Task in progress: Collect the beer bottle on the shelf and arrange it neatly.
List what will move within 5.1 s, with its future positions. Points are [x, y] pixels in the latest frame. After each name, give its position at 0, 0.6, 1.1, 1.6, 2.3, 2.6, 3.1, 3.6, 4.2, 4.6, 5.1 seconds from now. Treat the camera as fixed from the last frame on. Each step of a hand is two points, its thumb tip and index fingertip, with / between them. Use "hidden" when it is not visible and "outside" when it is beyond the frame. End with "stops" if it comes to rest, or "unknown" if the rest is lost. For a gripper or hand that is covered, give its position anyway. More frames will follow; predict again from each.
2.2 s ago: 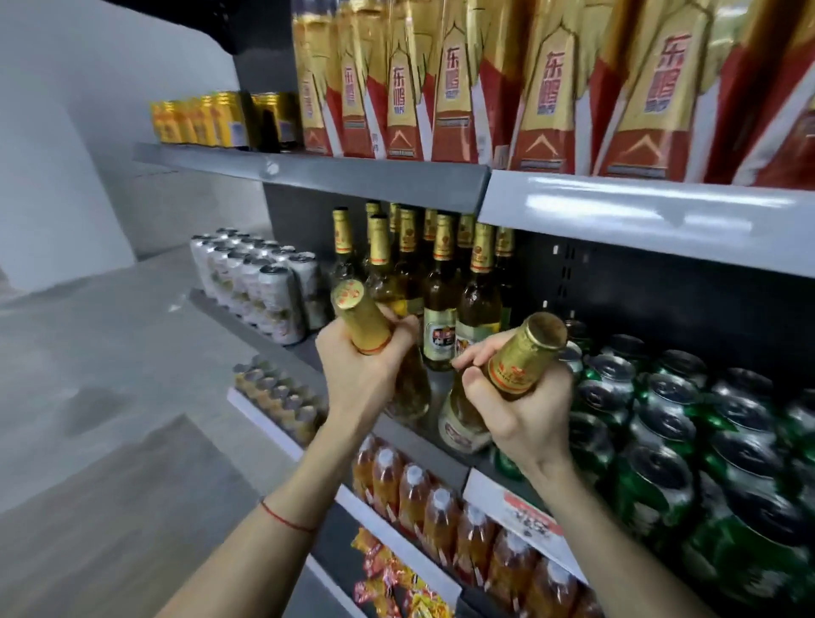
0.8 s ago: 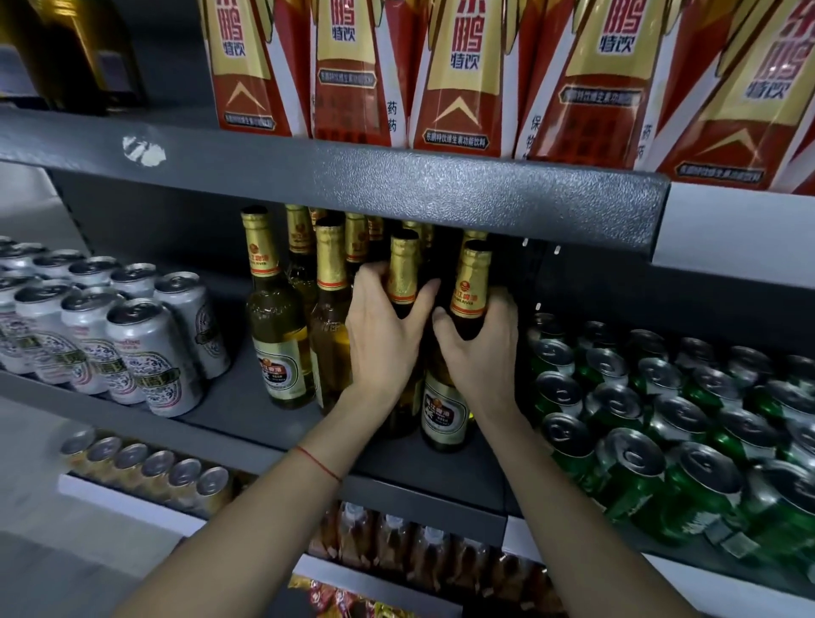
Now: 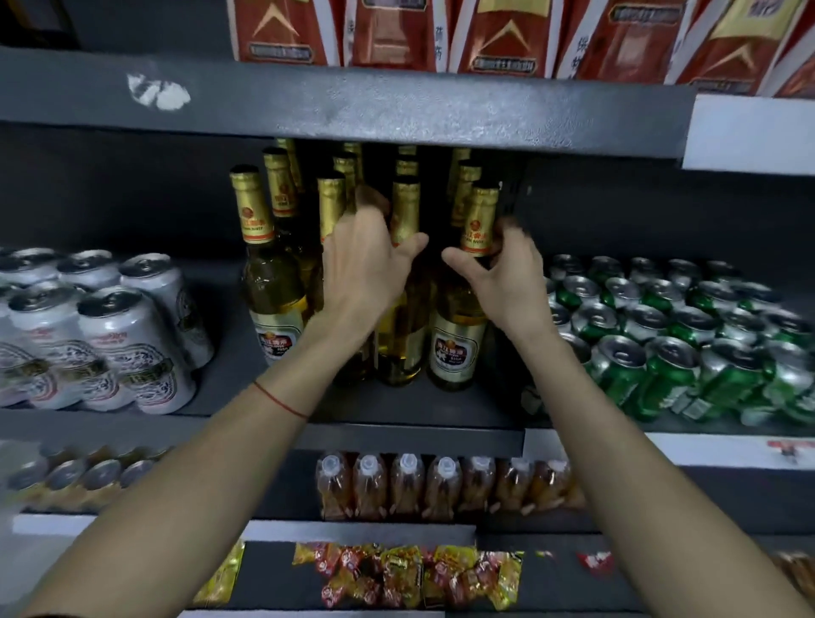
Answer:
beer bottle with gold foil neck: [331, 274] [331, 274] [331, 274] [331, 274] [331, 274] [334, 305] [340, 299] stops
left hand: [424, 230]/[382, 225] [410, 234]/[390, 229] [419, 243]/[387, 233] [423, 244]/[374, 212] [258, 233]/[218, 217] [290, 256]/[238, 235] [285, 262]/[256, 239] [291, 272]/[265, 238] [311, 320]/[285, 280] [318, 318]/[301, 293] [320, 320]/[292, 287]
right hand: [440, 245]/[476, 241] [444, 248]/[479, 242] [450, 248]/[473, 242] [449, 248]/[474, 244] [308, 234]/[353, 212] [298, 248]/[365, 223] [326, 253]/[350, 244] [328, 251]/[356, 231] [443, 327]/[503, 281] [430, 342]/[449, 316] [428, 343]/[461, 313]

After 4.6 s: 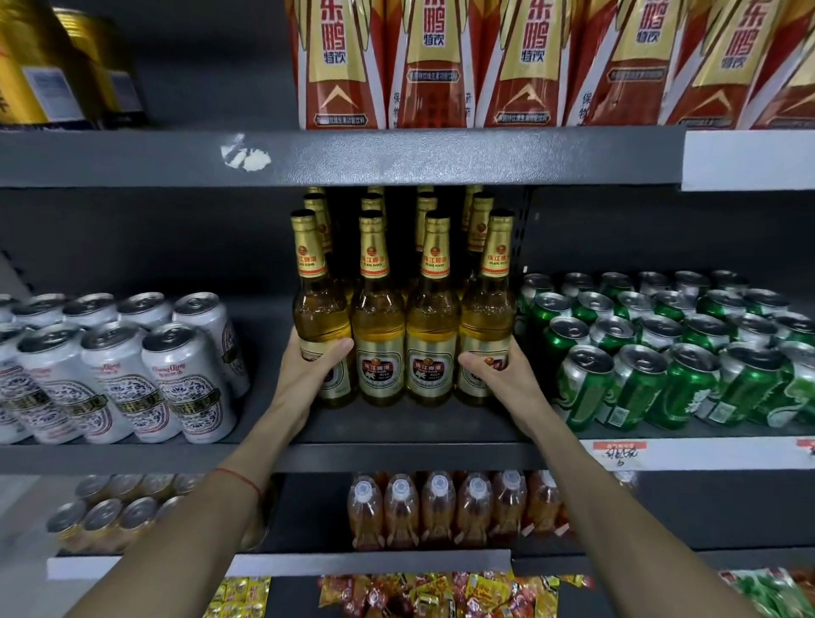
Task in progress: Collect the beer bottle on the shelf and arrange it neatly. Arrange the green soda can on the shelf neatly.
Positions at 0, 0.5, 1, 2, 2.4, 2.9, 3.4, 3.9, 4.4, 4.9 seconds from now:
green soda can: hidden hidden hidden hidden outside [790, 312] [782, 304] [786, 305] [768, 305] [756, 306]
left hand: [355, 343]/[335, 321] [356, 344]/[326, 316] [357, 363]/[320, 322] [607, 367]/[583, 335] [688, 322]/[664, 298] [723, 272]/[697, 258] [751, 282]/[730, 267] [769, 322]/[765, 308] [784, 339]/[795, 328] [747, 333]/[719, 306]
right hand: [459, 361]/[473, 335] [457, 362]/[484, 332] [449, 379]/[486, 333] [611, 395]/[607, 334] [758, 357]/[742, 316] [738, 297]/[741, 286] [721, 306]/[727, 291] [762, 285]/[762, 286] [756, 302]/[762, 302] [795, 337]/[795, 317]

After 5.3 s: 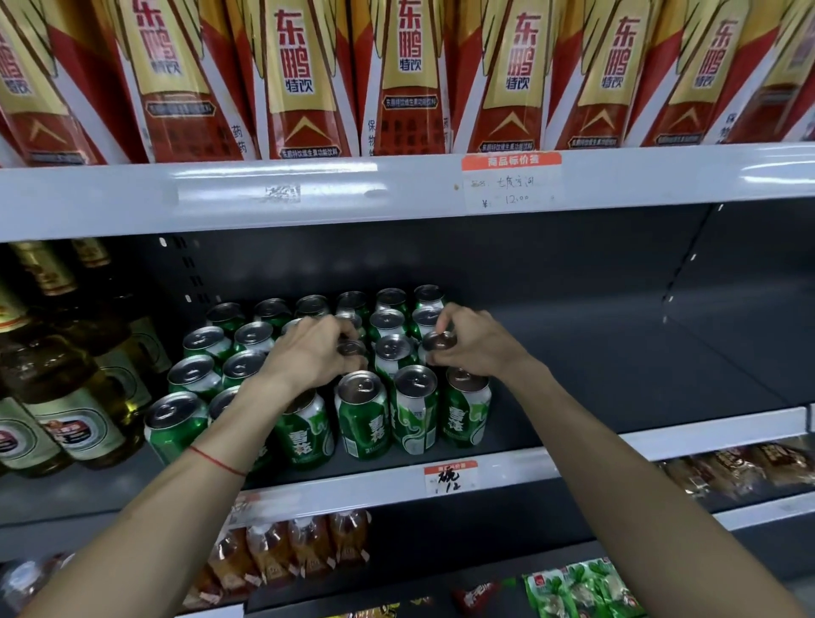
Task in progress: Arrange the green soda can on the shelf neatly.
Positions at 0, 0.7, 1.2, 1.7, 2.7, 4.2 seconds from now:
green soda can: [180, 429] [180, 429] [180, 429] [180, 429] [173, 443] [158, 439]
green soda can: [363, 414] [363, 414] [363, 414] [363, 414] [363, 414] [346, 417]
left hand: [365, 362]/[356, 333] [237, 370]/[226, 345] [261, 374]/[240, 351] [252, 364]/[232, 346] [210, 430]/[189, 374] [351, 426]/[347, 364]
right hand: [429, 358]/[442, 334] [284, 373]/[284, 343] [274, 377]/[286, 358] [273, 374]/[285, 355] [260, 442]/[280, 383] [394, 403]/[403, 366]

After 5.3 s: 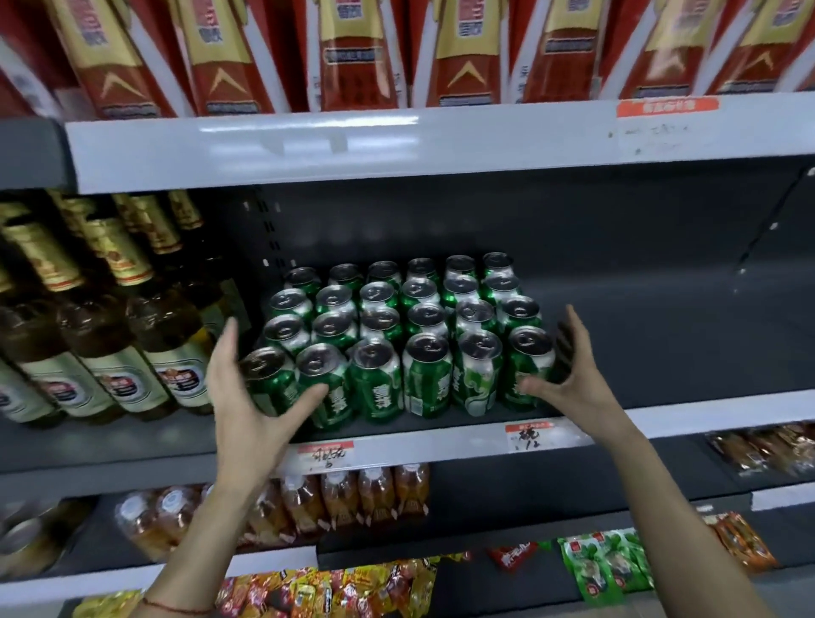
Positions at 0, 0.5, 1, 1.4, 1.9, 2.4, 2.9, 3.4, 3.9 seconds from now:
left hand: [323, 382]/[239, 321] [303, 380]/[272, 345] [302, 371]/[274, 339] [245, 305]/[261, 302] [254, 310]/[280, 306] [321, 396]/[246, 321] [326, 390]/[264, 326] [324, 388]/[255, 328] [317, 378]/[247, 329]
right hand: [516, 383]/[561, 308] [495, 380]/[529, 309] [500, 376]/[532, 308] [528, 345]/[539, 304] [520, 348]/[532, 305] [486, 397]/[547, 311] [494, 393]/[548, 318] [497, 386]/[548, 321] [487, 381]/[532, 309]

